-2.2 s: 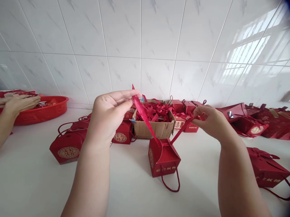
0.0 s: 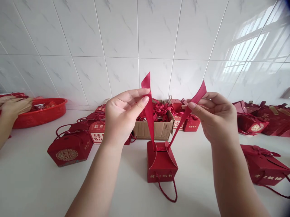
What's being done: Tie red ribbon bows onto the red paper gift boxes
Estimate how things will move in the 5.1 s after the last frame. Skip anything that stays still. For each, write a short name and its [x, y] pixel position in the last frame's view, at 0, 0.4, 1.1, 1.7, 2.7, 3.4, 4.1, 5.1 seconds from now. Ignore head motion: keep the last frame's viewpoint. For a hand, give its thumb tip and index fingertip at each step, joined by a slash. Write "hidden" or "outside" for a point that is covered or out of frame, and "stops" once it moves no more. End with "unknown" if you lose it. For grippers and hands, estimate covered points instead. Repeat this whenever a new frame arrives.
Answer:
red paper gift box: [162, 163] [162, 163] [163, 165] [165, 169] stops
red satin ribbon: [153, 136] [151, 132] [156, 135] stops
left hand: [151, 98]/[150, 91] [156, 105]/[158, 99] [156, 104]/[156, 94] [160, 107]/[163, 96] [160, 108]/[163, 95] [160, 109]/[162, 95] [160, 109]/[163, 94] [164, 107]/[161, 96]
right hand: [191, 105]/[200, 99] [196, 103]/[199, 102] [204, 99]/[211, 96] [197, 104]/[213, 111] [198, 103]/[214, 112] [195, 104]/[212, 112] [197, 103]/[214, 111] [192, 103]/[195, 101]

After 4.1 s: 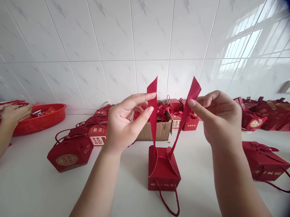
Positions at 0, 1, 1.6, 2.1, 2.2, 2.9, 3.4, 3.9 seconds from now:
red satin ribbon: [154, 137] [153, 136] [170, 111] [166, 113] [166, 113] [162, 124] [163, 123] [162, 117]
left hand: [154, 110]/[156, 96] [158, 109]/[155, 98] [169, 113]/[163, 102] [167, 115]/[164, 113] [167, 118]/[165, 110] [164, 128]/[164, 130] [164, 127]/[161, 139] [158, 125]/[160, 125]
right hand: [190, 103]/[207, 110] [186, 103]/[188, 101] [174, 113]/[171, 111] [169, 116]/[165, 109] [170, 115]/[166, 110] [171, 128]/[164, 129] [172, 125]/[163, 125] [175, 124]/[165, 117]

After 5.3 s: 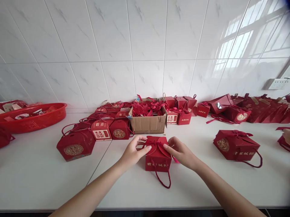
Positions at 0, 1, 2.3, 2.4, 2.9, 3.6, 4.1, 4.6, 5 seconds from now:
red paper gift box: [158, 154] [156, 143] [154, 145] stops
red satin ribbon: [157, 142] [155, 134] [154, 136] stops
left hand: [151, 146]/[147, 141] [149, 136]/[149, 140] [139, 133]/[140, 138] [139, 133]/[139, 139] [144, 136]/[144, 131] [147, 139]/[148, 130] stops
right hand: [165, 144]/[168, 148] [165, 137]/[165, 143] [169, 137]/[173, 143] [168, 136]/[171, 144] [166, 137]/[163, 132] [164, 149]/[161, 134] stops

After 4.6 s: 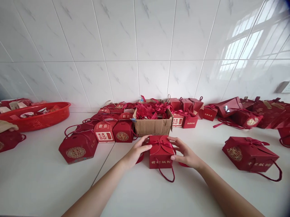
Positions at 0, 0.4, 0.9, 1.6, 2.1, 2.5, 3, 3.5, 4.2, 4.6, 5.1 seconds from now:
red paper gift box: [161, 153] [161, 151] [161, 152] [161, 153] [162, 153] [162, 153] [162, 154] [163, 156] [165, 158] [166, 157] [167, 156]
red satin ribbon: [161, 142] [161, 141] [160, 141] [160, 143] [162, 142] [162, 144] [162, 144] [163, 145] [166, 144] [168, 142] [172, 138]
left hand: [152, 145]/[153, 136] [152, 143]/[153, 135] [152, 143]/[153, 135] [151, 144]/[148, 138] unknown
right hand: [171, 157]/[167, 139] [171, 157]/[167, 138] [171, 157]/[167, 138] [171, 157]/[167, 139] [177, 137]/[173, 149] [174, 145]/[180, 156] [175, 144]/[182, 152] [181, 140]/[184, 149] [171, 136]/[169, 133] [171, 138]/[168, 134] [170, 139]/[174, 136]

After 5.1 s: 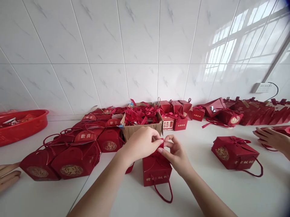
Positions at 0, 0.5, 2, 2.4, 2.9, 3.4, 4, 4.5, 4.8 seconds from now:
red satin ribbon: [161, 146] [162, 146] [154, 150] [156, 148] [157, 156] [156, 153] [157, 155] [161, 144] [161, 146]
left hand: [163, 140]/[159, 148] [161, 141]/[161, 145] [145, 150]/[139, 153] [149, 145]/[150, 150] [154, 150]/[159, 159] [155, 146]/[160, 153] [160, 147]/[163, 138] [164, 129]/[162, 117] [160, 144]/[158, 141]
right hand: [159, 148]/[164, 144] [162, 147]/[165, 151] [160, 146]/[162, 149] [158, 147]/[159, 149] [158, 152]/[158, 154] [158, 153]/[155, 156] [158, 149]/[156, 152] [157, 150]/[157, 158] [157, 148]/[160, 153]

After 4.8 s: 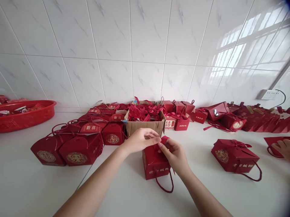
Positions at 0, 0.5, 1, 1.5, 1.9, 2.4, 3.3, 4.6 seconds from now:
red paper gift box: [157, 160] [158, 161] [157, 161] [157, 161] [157, 161] [156, 161] [151, 174] [150, 176]
red satin ribbon: [163, 142] [156, 144] [157, 144] [157, 144] [157, 144] [155, 146] [153, 160] [149, 162]
left hand: [163, 139]/[160, 137] [160, 146]/[158, 145] [158, 145]/[157, 145] [158, 146]/[157, 146] [156, 146]/[155, 145] [152, 147]/[152, 144] [148, 157]/[150, 157] [144, 150]/[147, 154]
right hand: [160, 143]/[161, 148] [162, 142]/[162, 143] [159, 147]/[156, 144] [161, 148]/[159, 146] [159, 146]/[158, 151] [156, 148]/[155, 157] [159, 158]/[158, 158] [159, 169]/[145, 168]

